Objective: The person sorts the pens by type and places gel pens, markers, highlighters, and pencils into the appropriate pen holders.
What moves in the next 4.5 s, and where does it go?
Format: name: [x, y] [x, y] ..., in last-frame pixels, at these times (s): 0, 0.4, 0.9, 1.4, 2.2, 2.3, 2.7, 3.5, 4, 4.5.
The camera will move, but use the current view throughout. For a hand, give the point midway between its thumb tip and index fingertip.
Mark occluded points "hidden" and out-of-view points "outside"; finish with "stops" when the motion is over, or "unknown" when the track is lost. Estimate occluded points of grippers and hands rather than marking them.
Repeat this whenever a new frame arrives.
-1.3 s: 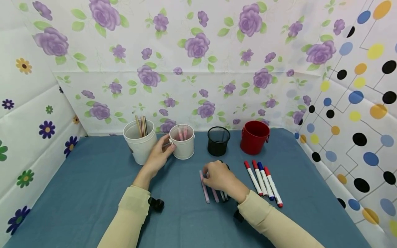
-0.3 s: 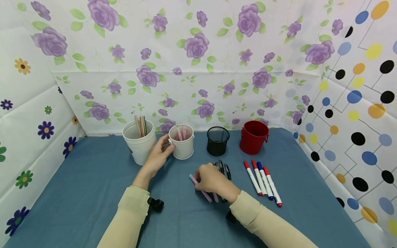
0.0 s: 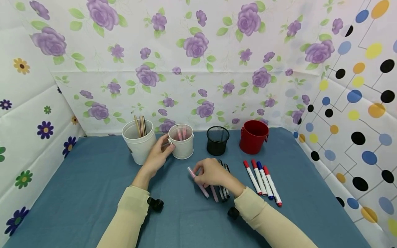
pink highlighter: [198, 183] [199, 174] [201, 156] [199, 136] [189, 120] [188, 121] [184, 123] [182, 130] [181, 132] [181, 135]
right hand: [192, 175] [194, 167] [197, 150] [197, 130] [187, 113] [185, 113] [182, 115] [179, 123] stops

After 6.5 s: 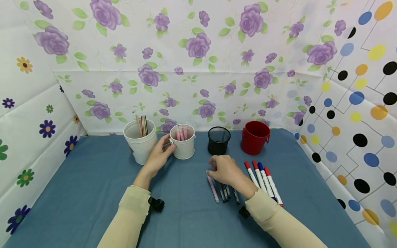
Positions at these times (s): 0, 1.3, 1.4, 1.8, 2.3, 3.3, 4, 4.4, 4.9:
pink highlighter: [213, 187] [208, 188] [208, 188] [206, 183] [207, 173] [206, 141] [195, 123] [187, 124] [183, 127]
right hand: [205, 167] [202, 181] [201, 180] [200, 176] [201, 167] [202, 136] [193, 117] [185, 118] [181, 122]

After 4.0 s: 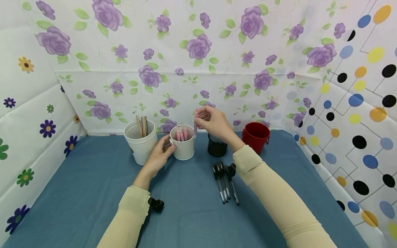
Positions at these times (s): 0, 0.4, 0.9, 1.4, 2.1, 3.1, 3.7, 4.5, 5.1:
pink highlighter: [195, 124] [187, 125] [184, 128] [183, 132] [185, 135] hidden hidden hidden hidden
left hand: [172, 139] [172, 139] [172, 139] [172, 139] [173, 139] [172, 135] [174, 133] [201, 139] [207, 141]
right hand: [193, 118] [185, 118] [182, 122] [182, 126] [185, 125] [217, 134] [237, 141] [244, 150] [247, 157]

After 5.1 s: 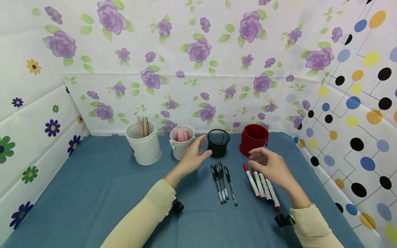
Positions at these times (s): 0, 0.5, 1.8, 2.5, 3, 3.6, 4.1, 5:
black gel pen: [216, 184] [216, 184] [216, 184] [216, 184] [216, 184] [215, 184] [215, 185] [239, 152]
right hand: [245, 158] [244, 160] [239, 162] [219, 179] [213, 181] [212, 184] [212, 186] [235, 153]

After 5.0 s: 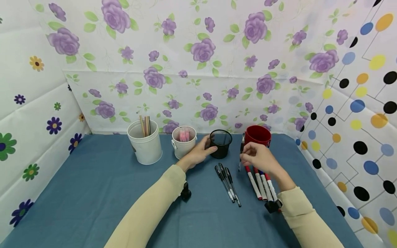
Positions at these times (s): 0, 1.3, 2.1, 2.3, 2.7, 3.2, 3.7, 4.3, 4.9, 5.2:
black gel pen: [241, 153] [230, 122] [226, 127] [225, 128] [224, 133] [218, 137] stops
right hand: [238, 154] [227, 125] [223, 130] [222, 131] [222, 131] [223, 131] [229, 146] [225, 167] [220, 177] [219, 179]

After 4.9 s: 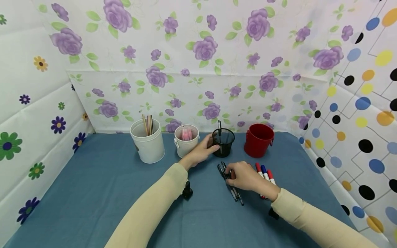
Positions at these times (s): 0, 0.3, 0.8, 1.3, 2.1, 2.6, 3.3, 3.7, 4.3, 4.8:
black gel pen: [227, 183] [226, 183] [225, 185] [225, 185] [233, 173] [240, 154] [241, 132] [238, 123] [230, 125] [228, 127]
right hand: [223, 176] [221, 177] [220, 182] [220, 183] [230, 171] [237, 154] [238, 134] [235, 126] [227, 125] [225, 128]

